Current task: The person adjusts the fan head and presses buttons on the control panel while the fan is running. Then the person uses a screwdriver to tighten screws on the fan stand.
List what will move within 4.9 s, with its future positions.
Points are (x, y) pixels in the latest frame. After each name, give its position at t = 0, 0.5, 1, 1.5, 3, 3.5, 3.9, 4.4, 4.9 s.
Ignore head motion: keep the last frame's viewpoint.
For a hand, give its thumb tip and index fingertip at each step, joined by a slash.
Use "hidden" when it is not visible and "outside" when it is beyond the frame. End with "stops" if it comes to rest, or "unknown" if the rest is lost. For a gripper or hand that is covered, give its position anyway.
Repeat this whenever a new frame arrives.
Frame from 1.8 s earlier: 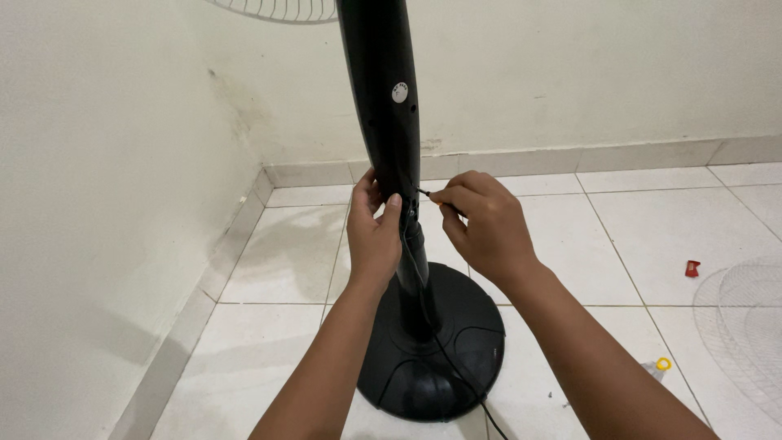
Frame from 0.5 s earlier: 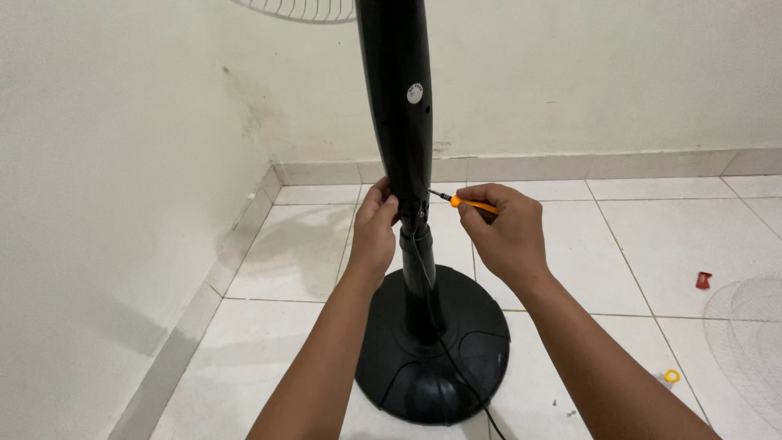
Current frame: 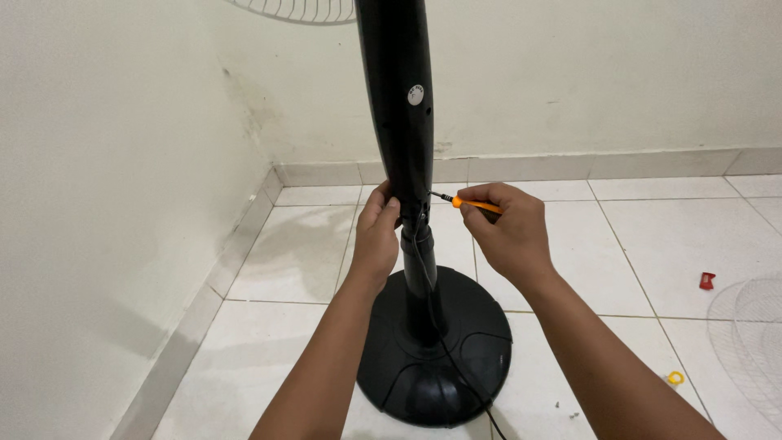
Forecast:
orange and black screwdriver: (464, 204) (459, 205) (460, 204) (460, 206) (584, 323) (566, 386) (564, 387) (533, 301) (507, 292)
left hand: (393, 200)/(401, 181) (395, 199)/(401, 180) (393, 199)/(399, 181) (426, 169)/(399, 162) (514, 343)/(520, 313) (524, 381)/(516, 376) (497, 381)/(493, 382) (501, 319)/(500, 313) (469, 299)/(467, 297)
right hand: (467, 208)/(463, 197) (461, 210)/(454, 199) (462, 209)/(455, 199) (462, 211)/(457, 199) (587, 323)/(583, 333) (566, 394)/(575, 387) (569, 394)/(569, 392) (507, 307)/(504, 289) (482, 289)/(473, 282)

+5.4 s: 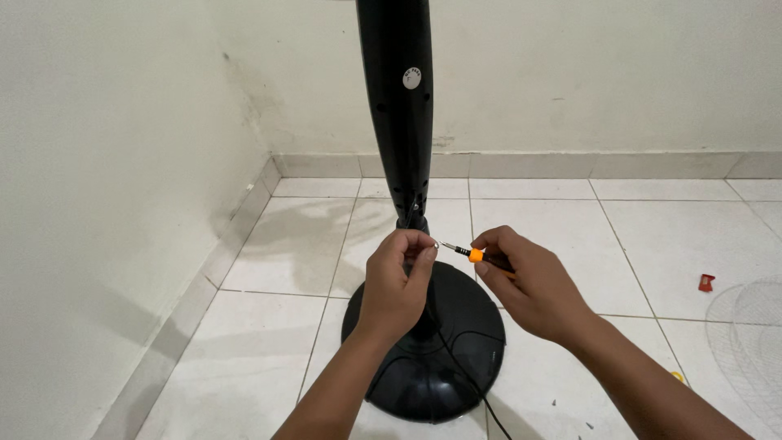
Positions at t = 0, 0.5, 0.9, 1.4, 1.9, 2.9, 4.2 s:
orange and black screwdriver: (479, 257) (477, 258) (481, 254) (473, 253) (458, 211) (445, 199) (444, 197)
small metal screw: (436, 244) (434, 248) (437, 255) (430, 241) (421, 184) hidden hidden
left hand: (433, 248)/(433, 246) (429, 249)/(428, 246) (431, 256)/(431, 257) (429, 243)/(428, 231) (397, 200)/(371, 172) (403, 189)/(386, 166) (403, 187)/(384, 167)
right hand: (480, 264)/(481, 252) (477, 264)/(478, 251) (482, 261)/(478, 251) (478, 260)/(473, 245) (463, 221)/(465, 207) (449, 208)/(448, 196) (451, 206)/(448, 197)

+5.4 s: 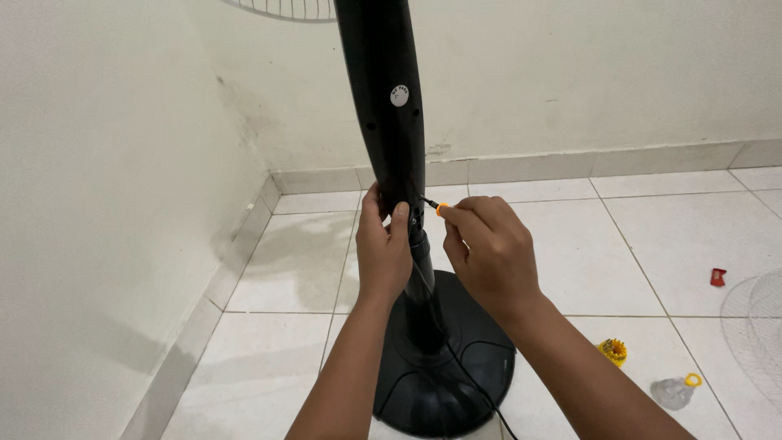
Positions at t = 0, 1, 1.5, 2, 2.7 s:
left hand: (402, 203)/(383, 182) (401, 205)/(383, 183) (401, 206)/(383, 186) (419, 206)/(396, 191) (412, 206)/(399, 185)

